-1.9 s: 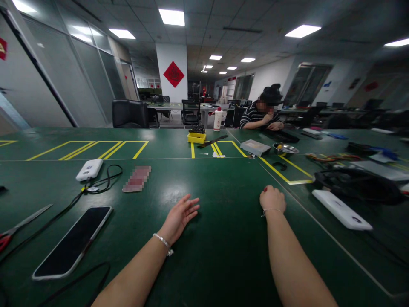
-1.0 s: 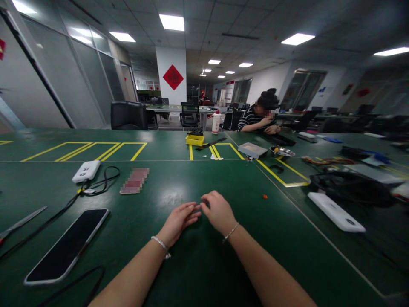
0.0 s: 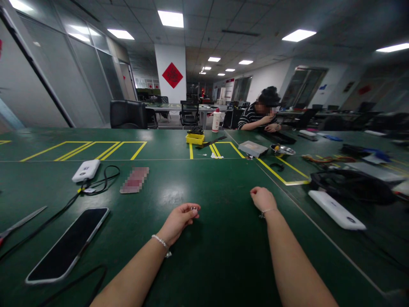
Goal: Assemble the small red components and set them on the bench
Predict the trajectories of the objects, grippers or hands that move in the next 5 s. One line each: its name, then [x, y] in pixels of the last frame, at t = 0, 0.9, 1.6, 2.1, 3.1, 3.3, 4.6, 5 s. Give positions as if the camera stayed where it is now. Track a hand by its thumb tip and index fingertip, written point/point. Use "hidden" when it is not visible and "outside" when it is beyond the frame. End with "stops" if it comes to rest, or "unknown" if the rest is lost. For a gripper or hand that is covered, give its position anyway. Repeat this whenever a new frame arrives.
left hand: [198, 212]/[200, 208] [201, 218]/[202, 216] [195, 210]/[195, 209] [197, 209]/[196, 212] [195, 209]/[201, 211] [195, 210]/[201, 211] [195, 207]/[197, 209] [197, 208]/[196, 211]
right hand: [253, 195]/[250, 195] [196, 208]/[194, 209] [196, 213]/[188, 210] [195, 215]/[196, 213] [198, 213]/[201, 213] [198, 213]/[201, 213] [194, 212]/[195, 210] [195, 213]/[198, 213]

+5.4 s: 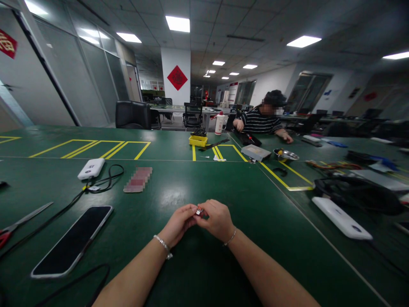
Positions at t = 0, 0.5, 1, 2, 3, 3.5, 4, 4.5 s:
right hand: [196, 215]/[199, 213] [194, 215]/[197, 209] [194, 216]/[197, 208] [197, 213]/[198, 208] [194, 217]/[193, 206] [198, 217]/[199, 215] [194, 216]/[196, 211] [193, 219]/[197, 213]

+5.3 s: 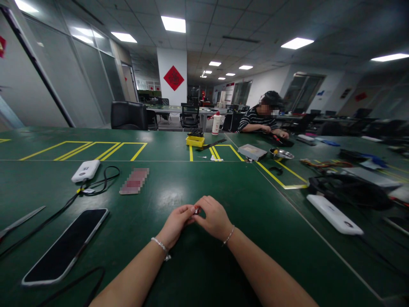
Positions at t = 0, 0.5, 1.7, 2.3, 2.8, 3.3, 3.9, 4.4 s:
small orange-red cap: [197, 210] hidden [259, 195] [261, 195] hidden hidden [259, 196] [258, 196]
small red and silver component body: [196, 212] hidden [258, 197] hidden hidden hidden hidden [191, 210]
left hand: [195, 209]/[197, 211] [192, 205]/[196, 207] [187, 203]/[194, 199] [188, 203]/[201, 205] [189, 204]/[201, 207] [190, 205]/[201, 208] [197, 211]/[198, 215] [194, 213]/[195, 207]
right hand: [194, 214]/[197, 211] [252, 192]/[255, 190] [223, 198]/[224, 191] [261, 197]/[262, 196] [260, 198]/[263, 199] [261, 201]/[260, 204] [190, 218]/[192, 215] [261, 196]/[260, 191]

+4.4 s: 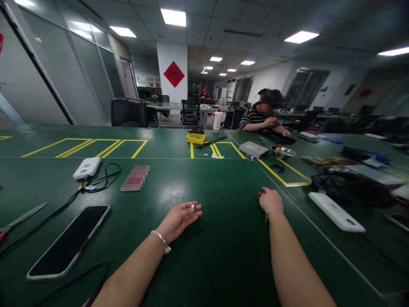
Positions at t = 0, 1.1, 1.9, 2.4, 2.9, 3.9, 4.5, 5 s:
small orange-red cap: [259, 194] [204, 201] [200, 208] [197, 207] [195, 206] [195, 206] stops
small red and silver component body: [192, 207] [200, 211] [199, 214] [199, 213] [196, 210] [196, 210] [197, 211] [199, 214]
left hand: [195, 209]/[196, 204] [199, 216]/[202, 213] [198, 213]/[203, 216] [199, 213]/[202, 216] [195, 210]/[200, 211] [195, 210]/[201, 213] stops
right hand: [263, 193]/[262, 188] [205, 198]/[202, 200] [200, 205]/[200, 208] [198, 206]/[198, 209] [195, 222]/[193, 206] [196, 216]/[192, 207] [195, 216]/[194, 208] [199, 217]/[198, 213]

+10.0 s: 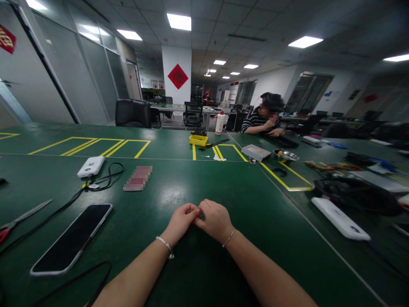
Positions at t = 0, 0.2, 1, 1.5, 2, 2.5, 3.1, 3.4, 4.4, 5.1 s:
right hand: [198, 214]/[201, 215] [197, 214]/[201, 215] [194, 215]/[195, 209] [199, 212]/[197, 207] [198, 213]/[197, 209] [196, 215]/[197, 210] [196, 214]/[198, 209] [197, 213]/[198, 209] [198, 214]/[197, 210] [195, 215]/[194, 206]

